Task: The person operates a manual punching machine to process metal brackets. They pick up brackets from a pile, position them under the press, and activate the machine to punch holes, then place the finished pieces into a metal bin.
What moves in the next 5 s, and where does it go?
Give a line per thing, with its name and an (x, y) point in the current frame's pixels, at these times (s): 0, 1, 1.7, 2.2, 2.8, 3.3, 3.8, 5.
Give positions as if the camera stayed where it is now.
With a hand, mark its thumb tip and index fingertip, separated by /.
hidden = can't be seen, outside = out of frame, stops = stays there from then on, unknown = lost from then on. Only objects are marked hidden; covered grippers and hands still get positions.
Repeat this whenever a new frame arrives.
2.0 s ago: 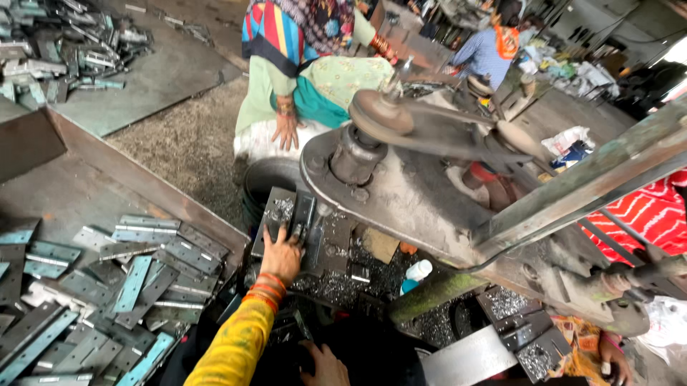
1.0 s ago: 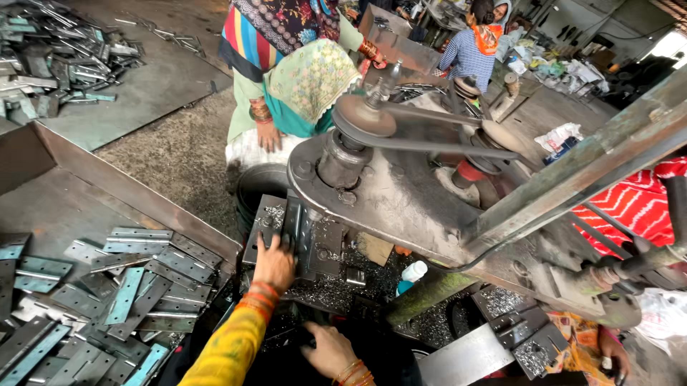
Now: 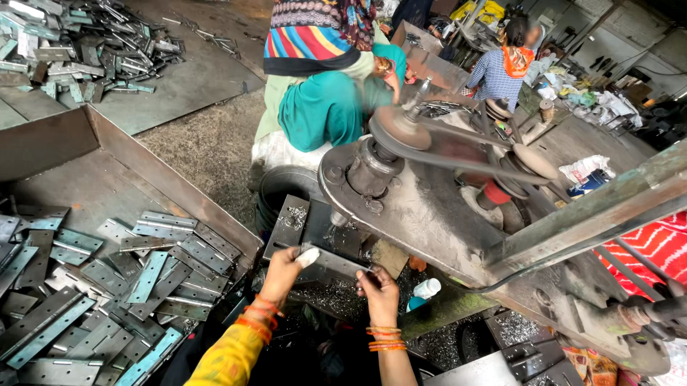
dark steel hinge: (335, 265) (321, 248) (320, 227) (316, 223) (317, 219) hidden hidden hidden
grey steel hinge: (60, 372) (60, 372) (60, 372) (60, 372) (60, 372) (60, 372) (61, 341) (223, 257)
machine lever with black grip: (311, 318) (314, 334) (313, 316) (310, 330) (305, 337) (313, 315) (310, 304) (304, 313)
left hand: (311, 261)/(310, 249) (307, 275)/(303, 265) (310, 256)/(307, 250) (314, 256)/(310, 245) (311, 250)/(310, 243) (284, 274)/(283, 255) (128, 350)/(129, 319) (239, 268)/(232, 243)
right hand: (358, 274)/(364, 267) (311, 374)/(325, 329) (316, 355)/(324, 320) (310, 367)/(319, 327) (304, 374)/(315, 335) (316, 352)/(324, 314) (321, 334)/(329, 308) (308, 346)/(316, 317)

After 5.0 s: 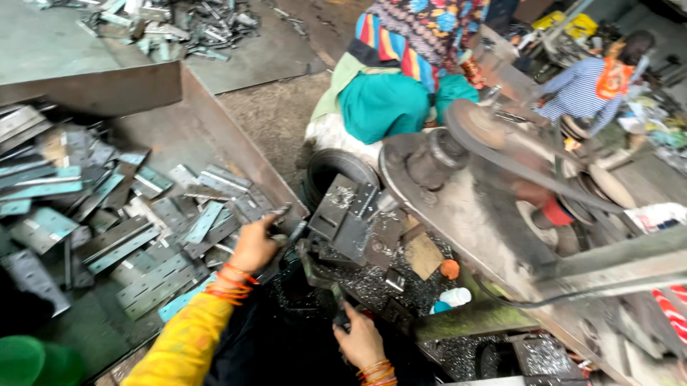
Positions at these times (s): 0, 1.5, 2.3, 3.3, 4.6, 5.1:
grey steel hinge: (283, 223) (365, 206) (365, 210) (367, 207) (362, 245) (376, 229)
machine lever with black grip: (336, 294) (340, 309) (329, 317) (342, 301) stops
left hand: (281, 239)/(279, 215) (344, 244)/(341, 240) (347, 246)/(344, 240) (350, 247)/(347, 243) (331, 233)/(327, 211) (346, 262)/(340, 249)
right hand: (334, 326)/(345, 301) (328, 350)/(341, 316) (317, 361)/(335, 324) (339, 335)/(351, 308) (369, 274)/(372, 264) (340, 332)/(359, 300)

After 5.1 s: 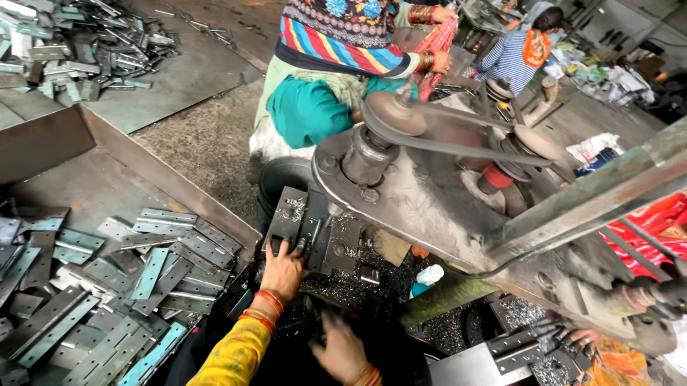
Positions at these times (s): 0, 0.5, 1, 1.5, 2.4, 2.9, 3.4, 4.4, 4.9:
grey steel hinge: (313, 238) (314, 233) (313, 227) (313, 222) (311, 216) (316, 204) hidden hidden hidden
greenish steel hinge: (107, 355) (107, 355) (107, 355) (107, 355) (107, 355) (107, 355) (107, 355) (240, 250) (306, 224)
machine lever with black grip: (310, 312) (310, 312) (306, 309) (306, 322) (304, 315) (303, 328) (307, 303) (300, 316) (302, 316)
left hand: (305, 272)/(298, 260) (300, 262)/(298, 256) (302, 255)/(298, 252) (302, 252)/(300, 246) (303, 253)/(302, 248) (310, 236)/(310, 231) (209, 285)/(209, 266) (257, 259)/(244, 243) (310, 287)/(312, 248)
right hand: (312, 345)/(327, 307) (315, 348)/(323, 317) (310, 344)/(320, 311) (303, 364)/(316, 323) (308, 352)/(314, 317) (301, 372)/(311, 336) (320, 334)/(329, 305) (303, 349)/(313, 315) (303, 353)/(313, 315)

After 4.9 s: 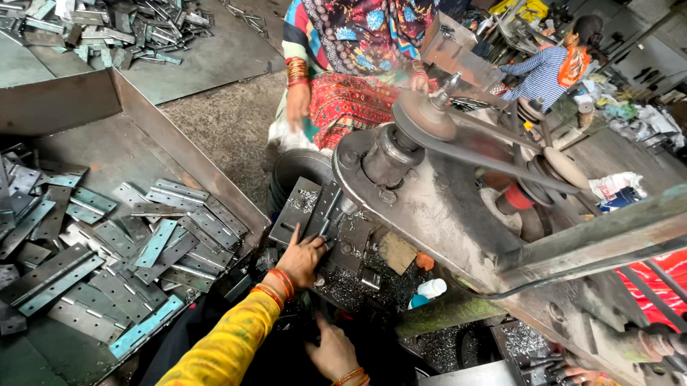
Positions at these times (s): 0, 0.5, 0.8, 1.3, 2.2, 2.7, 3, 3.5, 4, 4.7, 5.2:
greenish steel hinge: (326, 218) (333, 221) (325, 212) (323, 215) (329, 208) (322, 238) (319, 245) (327, 260) (319, 245) (323, 235) (323, 227)
machine lever with black grip: (309, 308) (310, 319) (311, 312) (308, 307) (302, 326) (313, 306) (312, 303) (311, 301) (311, 301) (313, 315) (305, 324)
left hand: (320, 281)/(327, 243) (315, 260)/(317, 240) (314, 249)/(311, 242) (315, 245)/(314, 240) (319, 236)/(320, 229) (310, 274)/(309, 265) (302, 274)/(306, 262) (307, 252)/(307, 243) (310, 270)/(307, 248) (312, 262)/(311, 249) (316, 251)/(311, 246)
right hand: (305, 344)/(319, 309) (304, 363)/(321, 320) (303, 352)/(316, 312) (310, 341)/(321, 310) (293, 363)/(308, 328) (311, 336)/(323, 305) (311, 334)/(325, 307) (350, 277)/(359, 263) (320, 284)/(322, 267) (305, 362)/(323, 321) (297, 368)/(316, 326)

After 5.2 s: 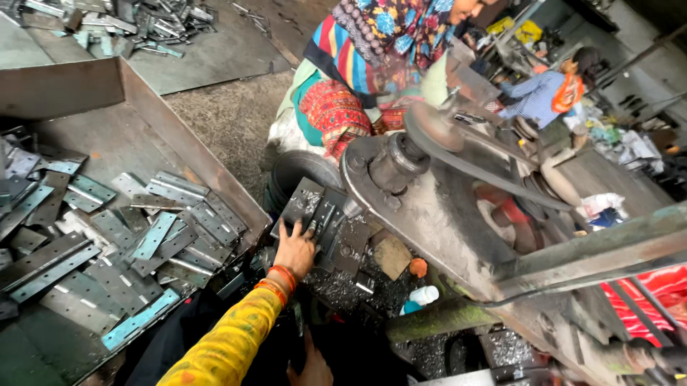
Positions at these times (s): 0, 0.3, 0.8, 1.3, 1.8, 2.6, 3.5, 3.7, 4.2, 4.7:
greenish steel hinge: (326, 224) (326, 211) (329, 209) (337, 202) hidden hidden hidden hidden hidden hidden
grey steel hinge: (122, 280) (122, 280) (122, 280) (122, 280) (122, 280) (102, 275) (337, 210) (336, 204) (331, 204) (333, 213)
machine lever with black grip: (299, 321) (306, 301) (303, 310) (302, 318) (314, 293) (308, 297) (313, 302) (310, 303) (310, 298) (312, 304)
left hand: (313, 248)/(308, 243) (313, 238)/(311, 233) (319, 240)/(317, 230) (325, 231)/(324, 226) (219, 262)/(213, 248) (131, 272)/(92, 272) (326, 265)/(325, 229) (327, 259)/(323, 226) (312, 247)/(312, 236) (315, 243)/(316, 237)
right hand: (289, 365)/(309, 323) (305, 330)/(315, 301) (297, 346)/(313, 310) (296, 349)/(312, 324) (321, 320)/(332, 298) (310, 324)/(323, 298) (307, 336)/(321, 305) (302, 347)/(317, 308) (310, 331)/(319, 301) (305, 346)/(319, 308)

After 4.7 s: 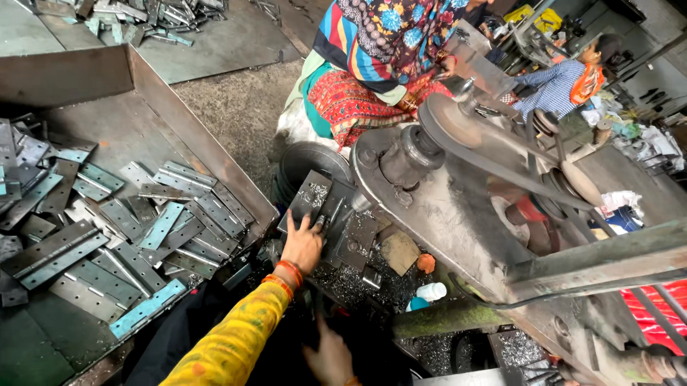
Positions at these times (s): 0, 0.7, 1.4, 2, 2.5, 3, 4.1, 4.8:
grey steel hinge: (335, 214) (335, 213) (331, 204) (343, 202) (333, 241) (339, 282) (327, 231) (331, 221)
machine lever with black grip: (312, 306) (312, 306) (308, 311) (315, 300) (317, 299) (318, 307) (303, 319) (302, 316)
left hand: (317, 244)/(318, 237) (320, 244)/(318, 237) (322, 231)/(321, 223) (334, 225)/(327, 217) (300, 276)/(306, 262) (314, 265)/(308, 255) (306, 260)/(308, 248) (311, 251)/(313, 242)
right hand: (306, 347)/(320, 309) (306, 344)/(317, 309) (301, 345)/(315, 312) (310, 334)/(325, 303) (310, 330)/(324, 300) (347, 296)/(358, 276) (292, 365)/(313, 322) (290, 363)/(308, 320)

